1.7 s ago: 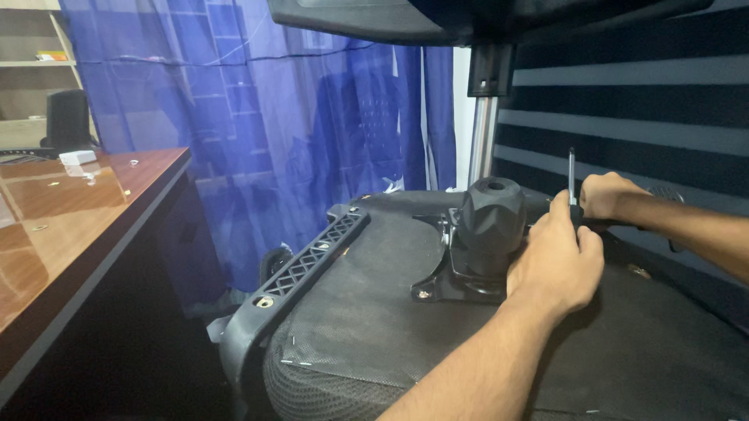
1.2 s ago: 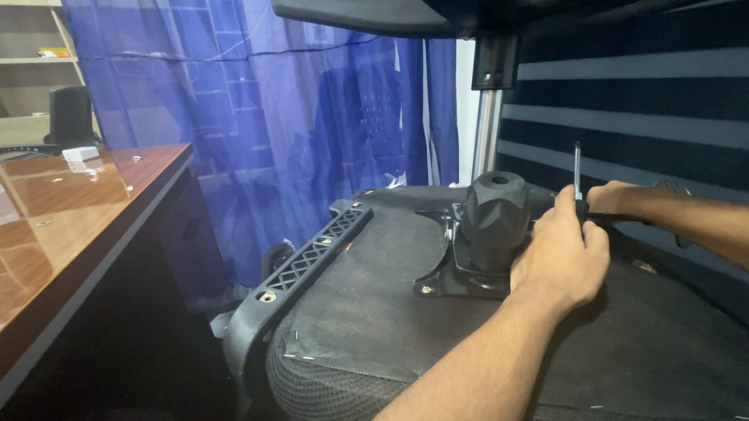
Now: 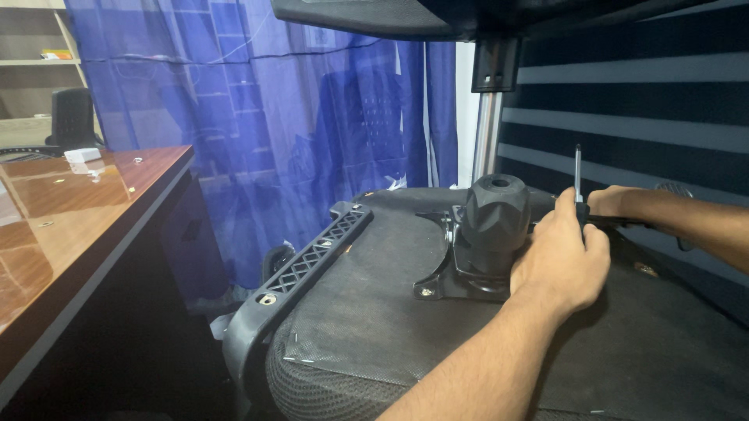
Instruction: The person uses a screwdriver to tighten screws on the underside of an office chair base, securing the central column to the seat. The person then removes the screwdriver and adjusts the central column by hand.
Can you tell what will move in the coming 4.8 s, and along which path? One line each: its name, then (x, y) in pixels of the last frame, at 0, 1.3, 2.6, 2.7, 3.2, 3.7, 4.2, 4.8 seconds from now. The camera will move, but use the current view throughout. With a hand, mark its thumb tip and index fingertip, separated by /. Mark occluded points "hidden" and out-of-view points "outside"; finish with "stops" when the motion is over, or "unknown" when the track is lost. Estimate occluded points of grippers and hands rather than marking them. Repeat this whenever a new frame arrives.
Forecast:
right hand: (596, 231)/(604, 227) (591, 230)/(596, 223) (590, 219)/(587, 210) (590, 221)/(587, 216) (595, 219)/(600, 218) (591, 219)/(591, 215) (585, 218)/(583, 219) (592, 215)/(600, 212)

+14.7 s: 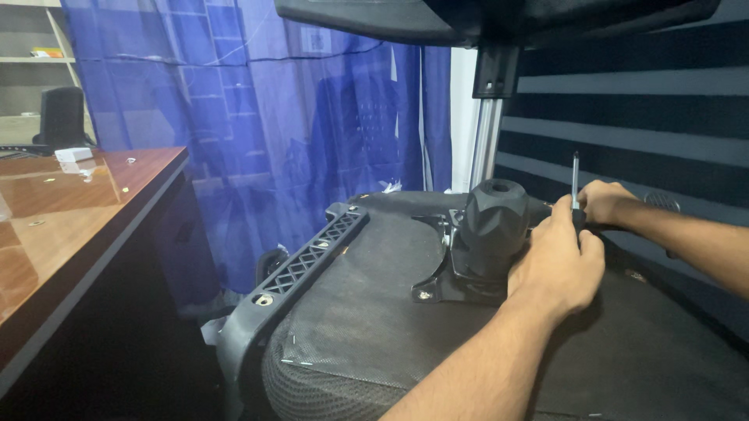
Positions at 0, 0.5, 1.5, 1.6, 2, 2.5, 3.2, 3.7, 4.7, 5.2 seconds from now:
black-handled screwdriver: (577, 212) (577, 213) (575, 212) (574, 212) (572, 213) (572, 212) (564, 197) (565, 157) (558, 180) (551, 191)
left hand: (587, 235)/(565, 201) (587, 237)/(566, 200) (585, 235)/(566, 201) (585, 236)/(565, 202) (584, 236)/(566, 202) (583, 235)/(563, 200) (576, 212)/(543, 176) (595, 164)/(560, 158) (433, 221)/(428, 216) (433, 219)/(429, 219)
right hand: (578, 220)/(580, 212) (585, 223)/(589, 218) (576, 218)/(581, 217) (572, 218)/(579, 219) (572, 221)/(578, 225) (574, 221)/(579, 225) (602, 159)/(588, 179) (602, 213)/(613, 180) (576, 168)/(604, 158) (561, 181)/(588, 156)

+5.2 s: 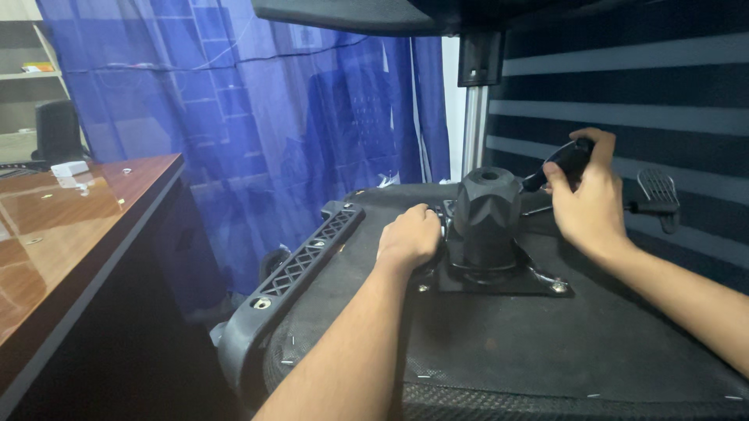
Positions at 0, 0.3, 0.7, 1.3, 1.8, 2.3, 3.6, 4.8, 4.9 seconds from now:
black-handled screwdriver: (543, 177) (542, 181) (536, 186) (530, 178) (530, 178) (537, 183) (532, 184) stops
left hand: (427, 212)/(424, 211) (447, 200)/(435, 205) (462, 218)/(427, 203) (455, 232)/(449, 200) (454, 238)/(449, 200) (456, 235)/(447, 201) (457, 232)/(446, 199) (455, 221)/(444, 195) (445, 195)/(436, 186)
right hand: (552, 165)/(579, 139) (554, 170)/(574, 149) (550, 175)/(565, 156) (544, 157)/(552, 138) (544, 161)/(550, 134) (555, 163)/(563, 138) (552, 164)/(558, 144) (531, 177)/(548, 149) (536, 165)/(559, 136)

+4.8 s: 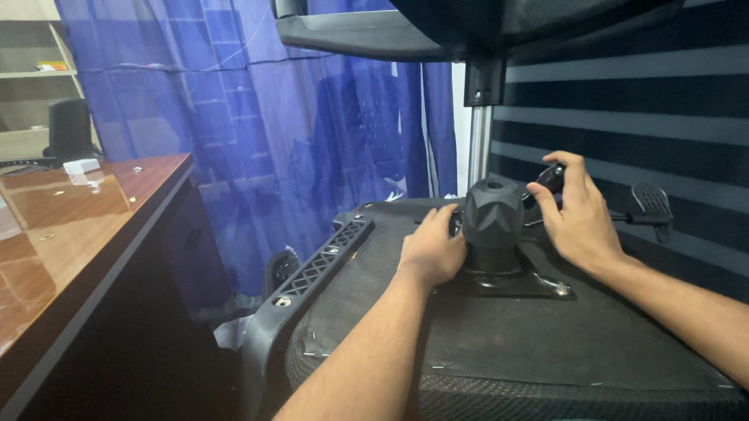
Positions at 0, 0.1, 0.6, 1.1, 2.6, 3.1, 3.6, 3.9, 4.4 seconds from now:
black-handled screwdriver: (532, 193) (536, 191) (548, 163) (510, 108) (417, 155) (414, 137) (409, 153) stops
left hand: (464, 227)/(453, 202) (455, 202)/(446, 193) (526, 175)/(533, 135) (526, 122)/(508, 75) (420, 162)/(411, 118) (415, 138)/(406, 109) (420, 129)/(402, 119) (412, 131)/(407, 114) (415, 129)/(409, 115)
right hand: (537, 187)/(554, 161) (542, 175)/(565, 149) (548, 172)/(580, 139) (558, 167)/(587, 121) (537, 179)/(561, 144) (533, 182)/(559, 146) (532, 185)/(556, 150) stops

